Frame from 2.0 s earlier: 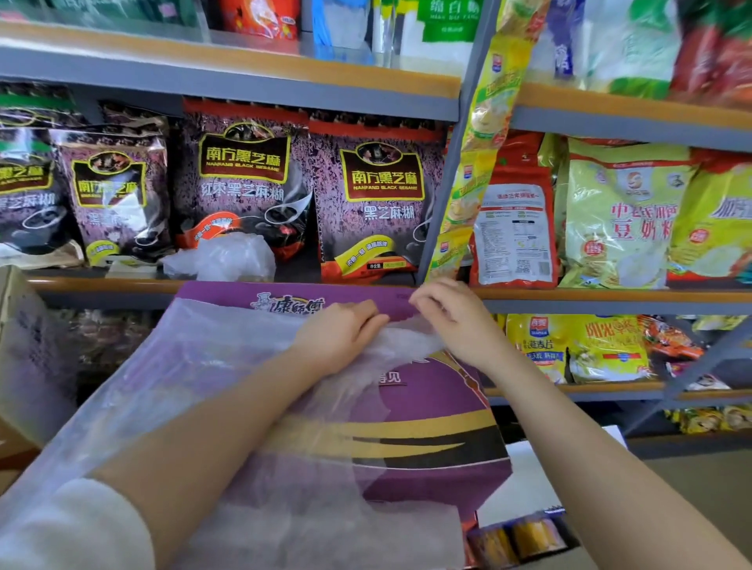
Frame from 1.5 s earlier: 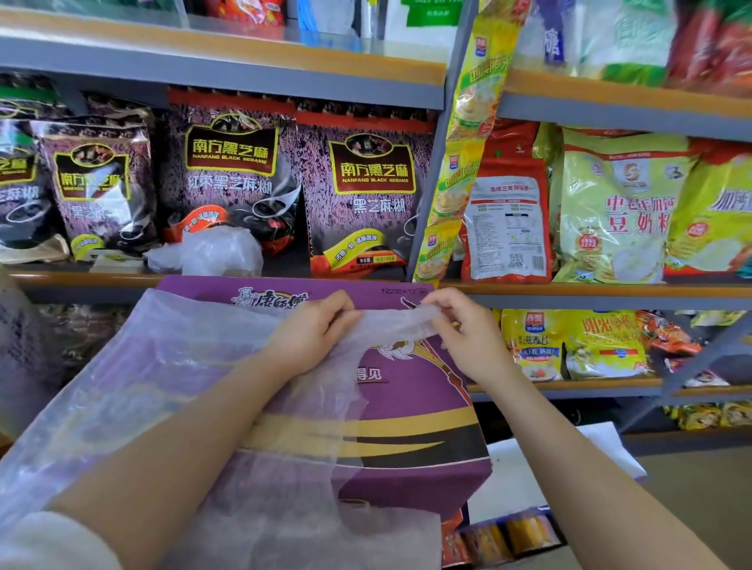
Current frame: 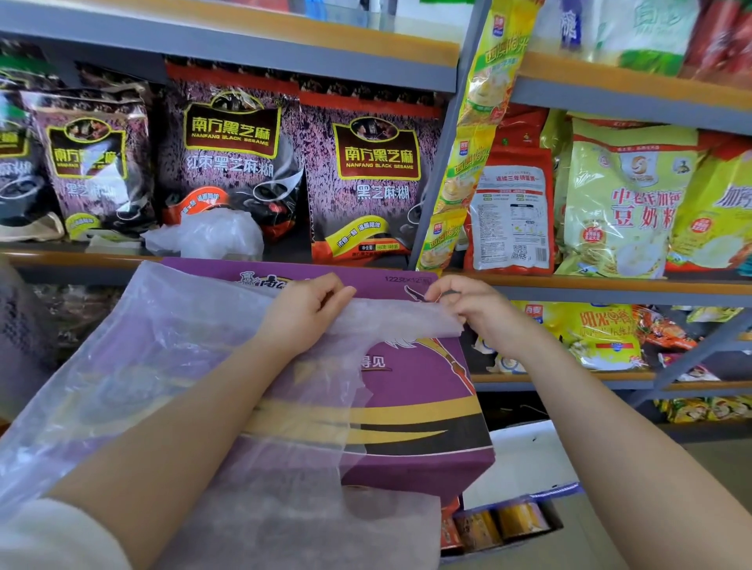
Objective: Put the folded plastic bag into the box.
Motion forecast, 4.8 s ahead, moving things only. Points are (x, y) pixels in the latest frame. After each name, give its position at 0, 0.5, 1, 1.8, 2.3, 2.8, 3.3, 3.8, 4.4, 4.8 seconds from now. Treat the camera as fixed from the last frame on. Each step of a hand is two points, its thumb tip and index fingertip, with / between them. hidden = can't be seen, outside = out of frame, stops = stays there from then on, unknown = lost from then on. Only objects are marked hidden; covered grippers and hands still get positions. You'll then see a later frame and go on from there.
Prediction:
translucent white plastic bag: (229, 411) (222, 417) (295, 423) (300, 405) (272, 417) (283, 358) (278, 369) (249, 319) (237, 313) (250, 313)
left hand: (352, 287)/(334, 306) (339, 288)/(324, 290) (322, 293)/(300, 297) (300, 271)/(285, 276) (287, 290)/(274, 279) (285, 248)/(264, 238) (263, 315)/(283, 270) (215, 300)/(231, 312) (150, 343)/(175, 344) (277, 336)/(306, 322)
right hand: (445, 312)/(427, 303) (368, 311)/(362, 316) (365, 293)/(359, 300) (381, 278)/(386, 270) (311, 315)/(333, 277) (385, 261)/(402, 226) (339, 309)/(356, 278) (262, 370)/(264, 364) (357, 340)/(347, 326) (378, 353)/(362, 336)

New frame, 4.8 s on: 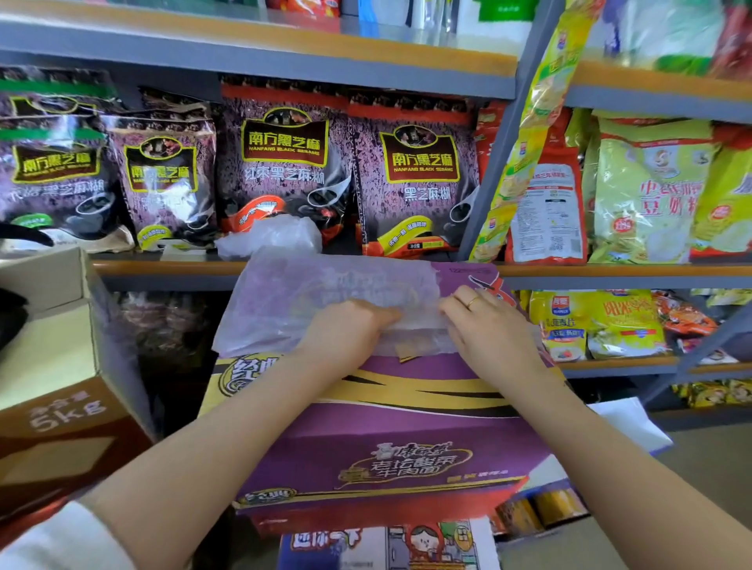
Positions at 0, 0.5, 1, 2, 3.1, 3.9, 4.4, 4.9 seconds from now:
translucent white plastic bag: (347, 303) (357, 308) (364, 311) (350, 299) (346, 317) (373, 336) (380, 328) (377, 335)
left hand: (377, 322)/(398, 309) (400, 340)/(408, 310) (423, 377)/(385, 302) (271, 348)/(282, 328) (252, 283)/(246, 303) (347, 333)/(320, 307) (350, 354)/(336, 295) (357, 365)/(333, 294)
right hand: (463, 335)/(450, 319) (499, 343)/(475, 300) (460, 340)/(458, 302) (389, 306)/(397, 315) (369, 278)/(375, 290) (371, 290)/(382, 295) (349, 300)/(349, 276) (388, 322)/(402, 285)

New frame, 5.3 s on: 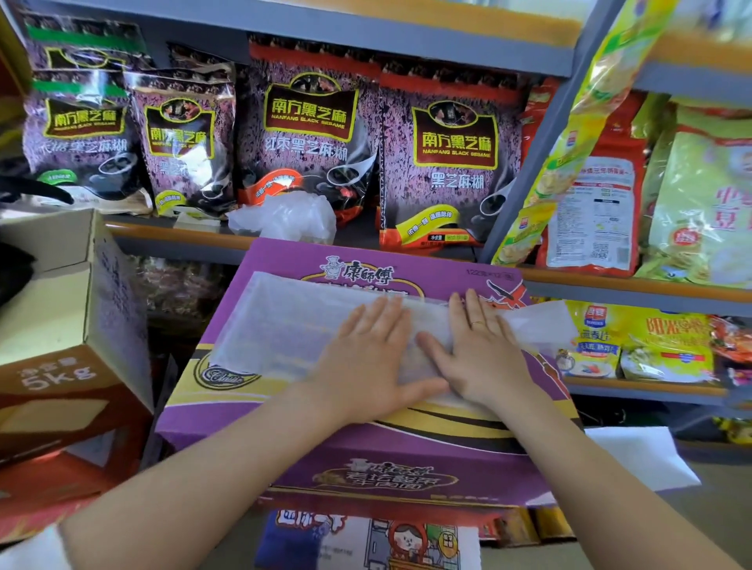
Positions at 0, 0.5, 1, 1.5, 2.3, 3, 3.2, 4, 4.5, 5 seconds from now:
translucent white plastic bag: (358, 338) (379, 341) (383, 330) (469, 380) (459, 357) (455, 343) (447, 334) (447, 340) stops
left hand: (446, 382)/(410, 300) (470, 399)/(425, 299) (487, 394)/(444, 301) (568, 410)/(530, 420) (441, 383)/(421, 354) (445, 346)/(421, 334) (481, 370)/(432, 346) (488, 395)/(415, 307) (500, 411)/(418, 314) (486, 412)/(430, 319)
right hand: (421, 328)/(452, 288) (498, 326)/(508, 289) (547, 323)/(543, 311) (669, 397)/(617, 362) (501, 340)/(516, 358) (468, 289)/(489, 308) (465, 283)/(466, 287) (416, 303)/(435, 254) (450, 351)/(452, 302) (455, 352)/(470, 299)

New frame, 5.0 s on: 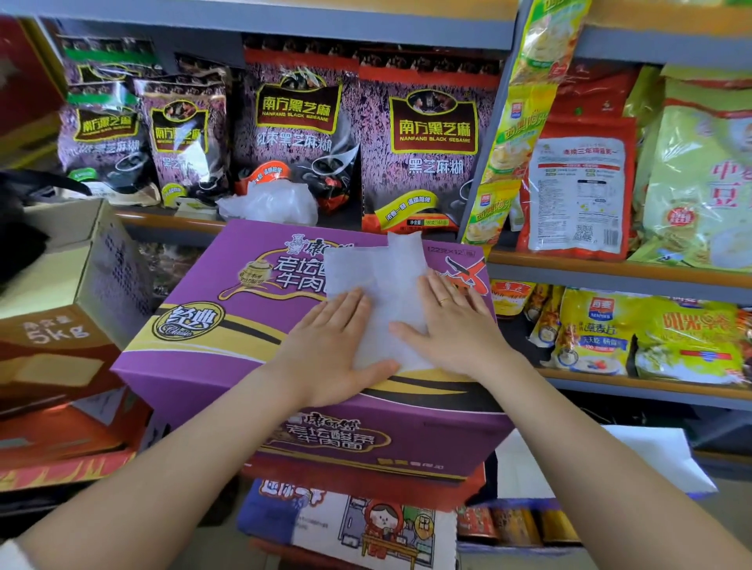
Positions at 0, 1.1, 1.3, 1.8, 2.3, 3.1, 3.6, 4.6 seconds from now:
translucent white plastic bag: (383, 306) (376, 323) (378, 320) (379, 313) (377, 317) (356, 320) (388, 315) (495, 444)
left hand: (397, 363)/(371, 286) (356, 396)/(353, 365) (325, 365)/(349, 357) (332, 310)/(316, 322) (329, 328)/(313, 293) (365, 340)/(348, 284) (383, 305)/(380, 270) (432, 444)/(447, 411)
right hand: (395, 318)/(420, 271) (398, 361)/(393, 309) (404, 378)/(397, 310) (411, 313)/(405, 310) (426, 286)/(434, 304) (356, 302)/(358, 266) (392, 300)/(392, 266) (534, 462)/(522, 425)

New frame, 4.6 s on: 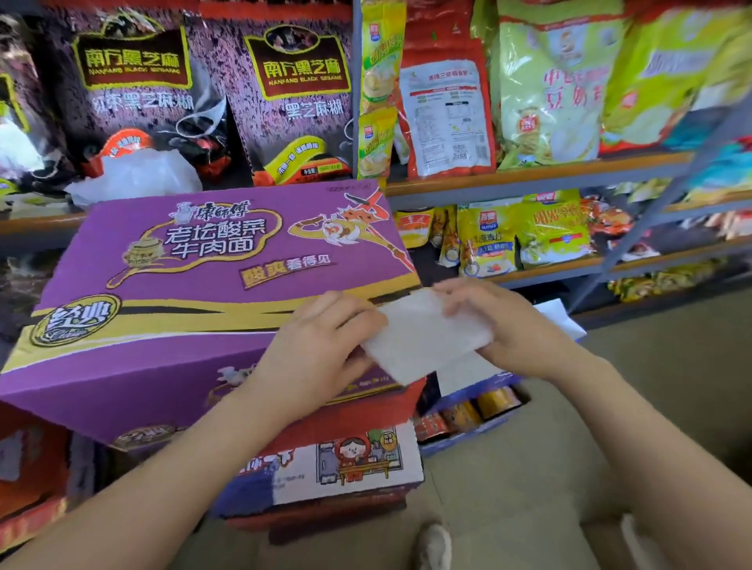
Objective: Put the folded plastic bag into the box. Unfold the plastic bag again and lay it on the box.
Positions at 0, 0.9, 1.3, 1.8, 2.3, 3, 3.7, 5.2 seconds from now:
translucent white plastic bag: (425, 334) (500, 344) (480, 369) hidden hidden hidden hidden hidden
wrinkled translucent plastic bag: (143, 179) (143, 179) (143, 179) (143, 179) (143, 179) (153, 186) (224, 161) (201, 136)
small crumpled plastic bag: hidden hidden hidden hidden hidden (127, 186) (178, 189) (144, 171)
blue paper gift bag with white interior: (488, 367) (519, 326) (511, 333) (481, 354) stops
left hand: (375, 349)/(381, 319) (458, 330)/(451, 330) (447, 340)/(440, 343) (463, 266)/(458, 267) (379, 155)/(348, 168) (107, 179)/(90, 155) (167, 198)/(153, 177) (164, 125)/(173, 110)
right hand: (458, 339)/(443, 313) (511, 333)/(512, 327) (487, 355)/(493, 355) (497, 261)/(500, 263) (405, 157)/(404, 162) (168, 188)/(179, 149) (215, 113)/(216, 121) (173, 105)/(201, 114)

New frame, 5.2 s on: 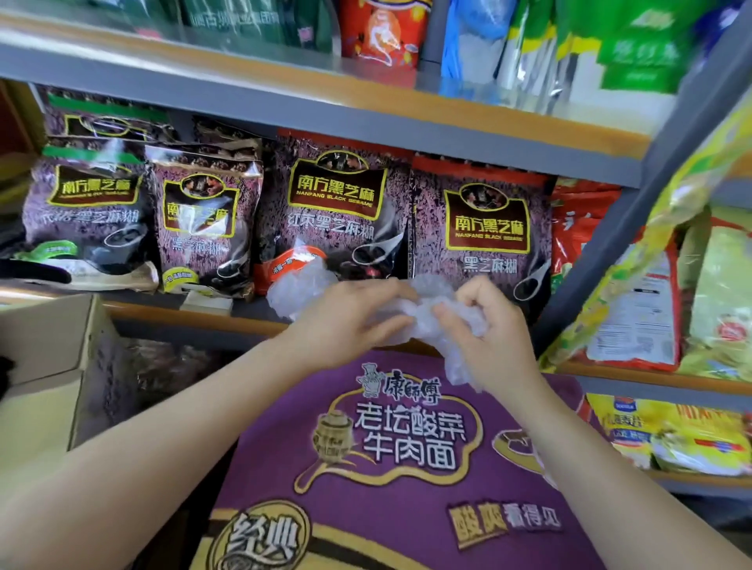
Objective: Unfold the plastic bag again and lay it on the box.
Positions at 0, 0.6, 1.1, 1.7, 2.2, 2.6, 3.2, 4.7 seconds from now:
wrinkled translucent plastic bag: (432, 321) outside outside outside outside outside hidden outside
left hand: (416, 319)/(421, 297) (563, 454)/(563, 493) outside outside outside outside outside (555, 555)/(497, 444)
right hand: (437, 304)/(461, 318) (623, 456)/(638, 460) (694, 524)/(694, 555) (724, 524)/(699, 523) outside outside outside (555, 529)/(545, 522)

